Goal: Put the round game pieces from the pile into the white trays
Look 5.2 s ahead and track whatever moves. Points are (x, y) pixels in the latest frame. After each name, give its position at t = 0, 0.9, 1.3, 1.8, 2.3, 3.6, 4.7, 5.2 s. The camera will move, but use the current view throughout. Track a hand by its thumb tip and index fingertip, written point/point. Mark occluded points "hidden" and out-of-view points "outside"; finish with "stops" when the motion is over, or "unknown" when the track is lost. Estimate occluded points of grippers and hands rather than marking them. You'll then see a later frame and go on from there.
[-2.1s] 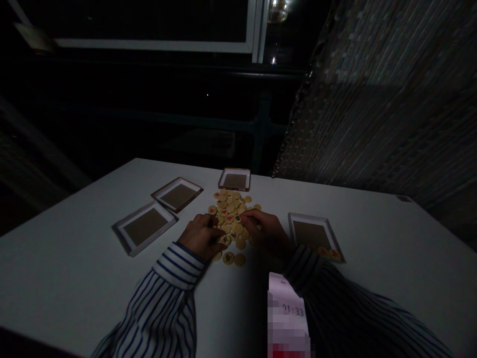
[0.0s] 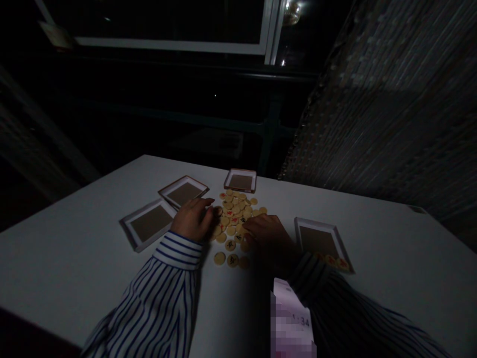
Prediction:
round wooden piece with black character: hidden hidden (240, 222) (244, 219) (243, 222) (211, 240) (211, 246) hidden
left hand: (213, 208)/(214, 202) (222, 213)/(225, 207) (229, 221)/(234, 213) (243, 233)/(240, 218) (245, 230)/(244, 220) (210, 246)/(214, 236) (212, 254)/(218, 242) (219, 265)/(224, 252)
right hand: (247, 235)/(243, 228) (245, 238)/(242, 233) (245, 231)/(242, 225) (246, 222)/(246, 220) (247, 224)/(246, 223) (255, 217)/(250, 216) stops

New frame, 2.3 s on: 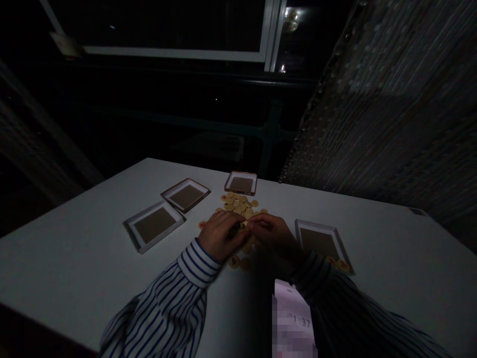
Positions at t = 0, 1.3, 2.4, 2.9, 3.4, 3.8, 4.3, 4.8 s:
round wooden piece with black character: (244, 224) (214, 242) (214, 248) hidden hidden hidden hidden hidden
round wooden piece with red character: (222, 260) (222, 260) (222, 260) (221, 260) (223, 248) (233, 226) (241, 231) (239, 238)
left hand: (247, 232)/(245, 222) (213, 247)/(216, 237) (215, 255)/(220, 244) (221, 266)/(226, 254) (224, 254)/(229, 244) (233, 230)/(231, 224) (236, 234)/(235, 231) (238, 234)/(235, 236)
right hand: (248, 226)/(248, 225) (257, 219)/(252, 218) (256, 220)/(251, 219) (256, 220)/(251, 218) (255, 220)/(251, 219) (255, 221)/(251, 220) (247, 234)/(242, 230) (245, 238)/(240, 232)

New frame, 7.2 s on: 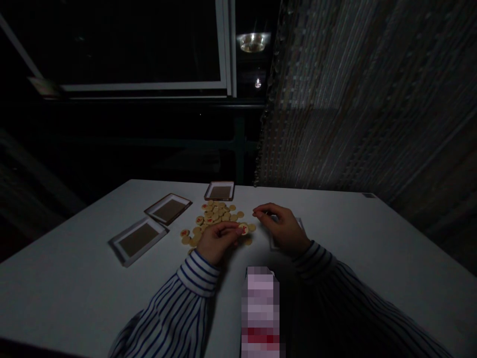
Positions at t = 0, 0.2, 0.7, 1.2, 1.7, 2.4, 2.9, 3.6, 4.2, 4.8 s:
round wooden piece with red character: (244, 229) (253, 228) (265, 227) (271, 231) (274, 233) (274, 234) stops
left hand: (245, 229)/(241, 227) (255, 229)/(251, 227) (268, 227)/(264, 226) (274, 232)/(270, 231) (276, 233)/(272, 232) (276, 235)/(272, 235) stops
right hand: (258, 214)/(254, 212) (266, 218)/(261, 216) (278, 228)/(274, 225) (283, 233)/(281, 229) (280, 236)/(279, 234) stops

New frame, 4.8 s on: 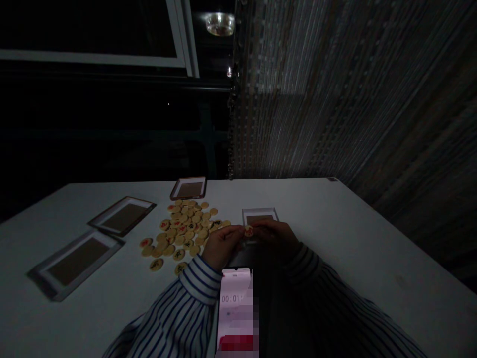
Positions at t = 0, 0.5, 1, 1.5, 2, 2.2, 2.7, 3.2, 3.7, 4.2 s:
left hand: (247, 229)/(247, 233) (247, 230)/(246, 233) (247, 229)/(246, 232) (243, 227)/(244, 230) (239, 231)/(241, 231) stops
right hand: (254, 231)/(250, 228) (252, 231)/(249, 226) (250, 237)/(247, 226) (252, 233)/(250, 224) (253, 230)/(250, 227) (252, 232)/(251, 230) (253, 234)/(255, 235) (252, 235)/(257, 236) (253, 236)/(256, 239) (253, 238)/(255, 240)

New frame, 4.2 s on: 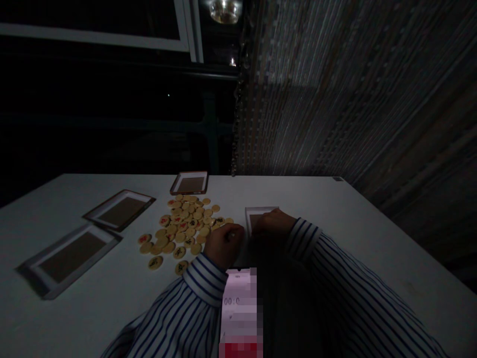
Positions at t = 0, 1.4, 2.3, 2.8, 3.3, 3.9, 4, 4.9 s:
left hand: (241, 231)/(244, 231) (249, 242)/(251, 238) (250, 243)/(251, 239) (249, 243)/(251, 238) (249, 243)/(251, 238) (233, 229)/(232, 225) (228, 227)/(227, 223) (179, 215)/(180, 213)
right hand: (257, 237)/(258, 239) (258, 238)/(257, 238) (279, 221)/(273, 219) (294, 246)/(285, 235) (294, 247)/(285, 236) (295, 227)/(290, 228) (297, 225)/(292, 225) (264, 218)/(258, 214)

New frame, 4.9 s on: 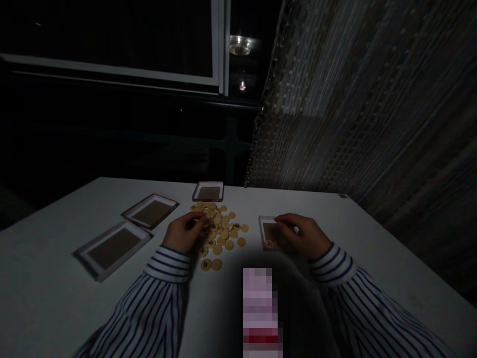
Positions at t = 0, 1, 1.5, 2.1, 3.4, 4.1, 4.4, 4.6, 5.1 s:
left hand: (207, 218)/(205, 217) (210, 225)/(211, 223) (203, 222)/(203, 219) (209, 230)/(212, 221) (221, 235)/(221, 226) (230, 258)/(232, 247) (230, 259)/(232, 248) (230, 257)/(232, 248) (223, 248)/(221, 238)
right hand: (280, 225)/(274, 222) (228, 239)/(226, 236) (227, 241)/(225, 236) (225, 231)/(223, 227) (224, 226)/(224, 226) (235, 216)/(233, 217) (234, 222)/(233, 217) (231, 227)/(232, 220) (232, 225)/(232, 219)

